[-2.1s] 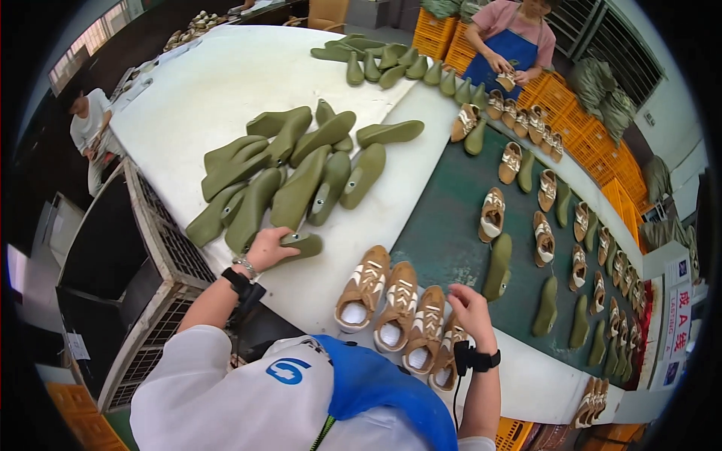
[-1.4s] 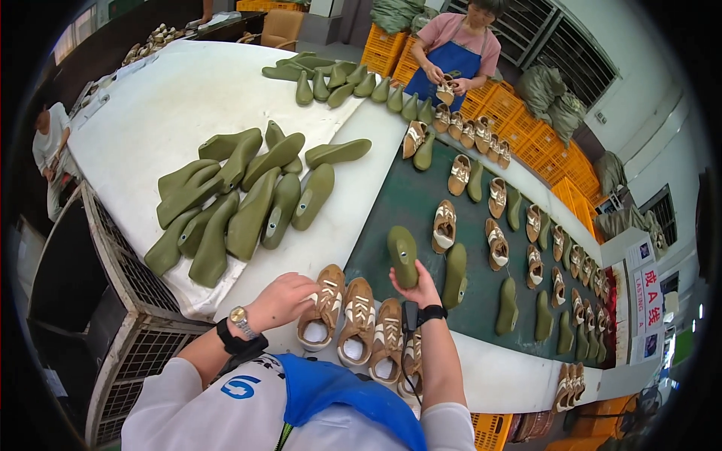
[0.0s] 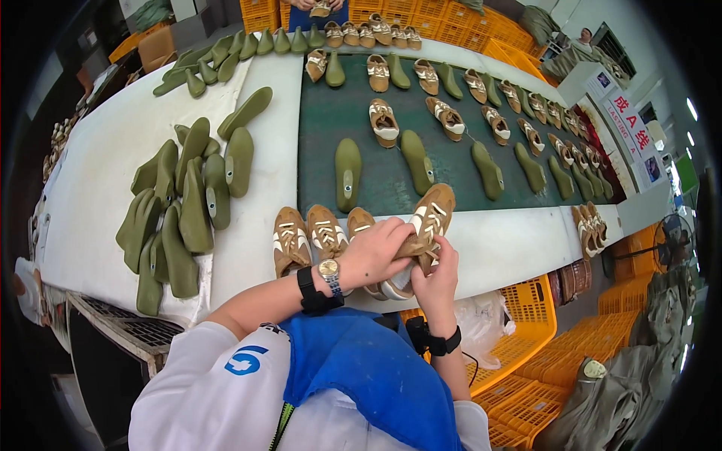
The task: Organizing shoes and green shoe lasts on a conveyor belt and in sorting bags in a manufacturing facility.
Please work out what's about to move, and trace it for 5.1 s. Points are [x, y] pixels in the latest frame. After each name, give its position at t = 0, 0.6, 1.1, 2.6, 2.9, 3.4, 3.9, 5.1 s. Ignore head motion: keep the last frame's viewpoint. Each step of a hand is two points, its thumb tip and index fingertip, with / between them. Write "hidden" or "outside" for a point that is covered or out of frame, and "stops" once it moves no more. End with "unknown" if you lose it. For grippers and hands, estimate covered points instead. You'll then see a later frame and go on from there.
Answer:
green shoe last: [195, 209] [195, 209] [195, 209] [195, 209] [194, 192] [231, 241] [256, 267] [245, 244]
brown and white sneaker: [423, 235] [408, 233] [401, 233] [328, 126] stops
brown and white sneaker: [362, 229] [362, 229] [362, 229] [362, 229] [362, 229] [362, 229] [362, 229] [368, 250]
left hand: [408, 261]/[414, 233] [381, 226]/[381, 211] [381, 251]/[396, 240] [220, 230]/[203, 209] [223, 225]/[190, 201] [240, 224]/[208, 214] [278, 272]/[244, 235] [367, 243]/[363, 219]
right hand: [421, 266]/[437, 237] [411, 267]/[403, 265] [422, 255]/[437, 229] [378, 191]/[372, 181] [415, 252]/[413, 245] [413, 260]/[410, 253] [397, 251]/[394, 242] [385, 259]/[382, 241]

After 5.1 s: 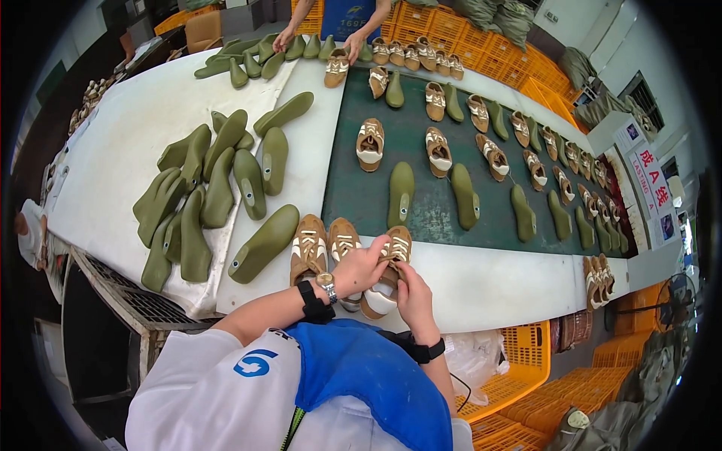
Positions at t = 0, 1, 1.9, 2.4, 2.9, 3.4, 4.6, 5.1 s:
brown and white sneaker: [387, 271] [408, 282] [402, 269] stops
brown and white sneaker: [344, 248] [344, 248] [361, 269] [362, 267] [370, 266] [372, 267] [359, 246] [359, 246]
brown and white sneaker: [308, 250] [308, 250] [308, 250] [308, 250] [308, 250] [309, 252] [345, 262] [347, 247]
left hand: [385, 263]/[386, 240] [381, 291]/[401, 271] [367, 280]/[363, 278] [365, 281]/[362, 278] [361, 286]/[380, 278] [323, 271]/[333, 245] [334, 263]/[333, 252] [331, 255]/[331, 248]
right hand: [400, 281]/[400, 263] [429, 289]/[431, 281] [393, 278]/[389, 265] [392, 283]/[383, 277] [392, 287]/[389, 284] [392, 286]/[392, 272] [354, 270]/[346, 254] [356, 266]/[348, 251]

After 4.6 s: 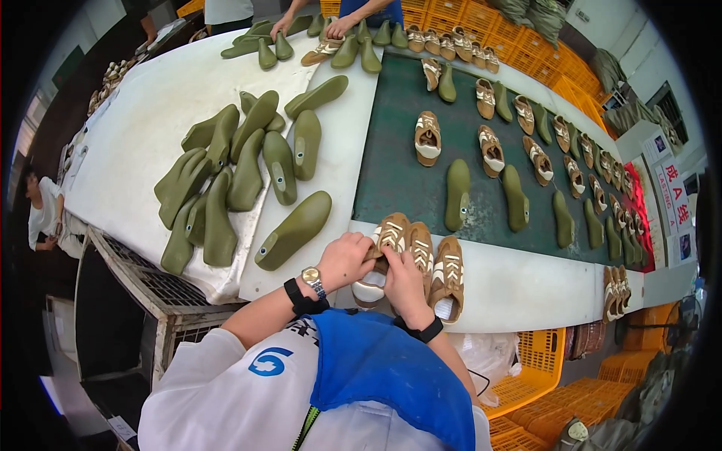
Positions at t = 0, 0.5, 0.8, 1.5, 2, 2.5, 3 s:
green shoe last: [293, 230] [293, 230] [293, 230] [293, 230] [297, 226] [378, 170] [379, 171]
brown and white sneaker: [381, 257] [386, 243] [391, 245] [376, 258] [366, 257] stops
left hand: [371, 258]/[370, 246] [369, 250]/[369, 243] [365, 244]/[369, 227] [355, 265]/[366, 242] [288, 247]/[290, 221] [376, 182]/[371, 164] [340, 212]/[339, 196]
right hand: [391, 266]/[384, 249] [395, 263]/[388, 247] [392, 274]/[383, 271] [392, 263]/[397, 239] [461, 277]/[463, 267] [468, 323]/[470, 316] [467, 302]/[467, 296]

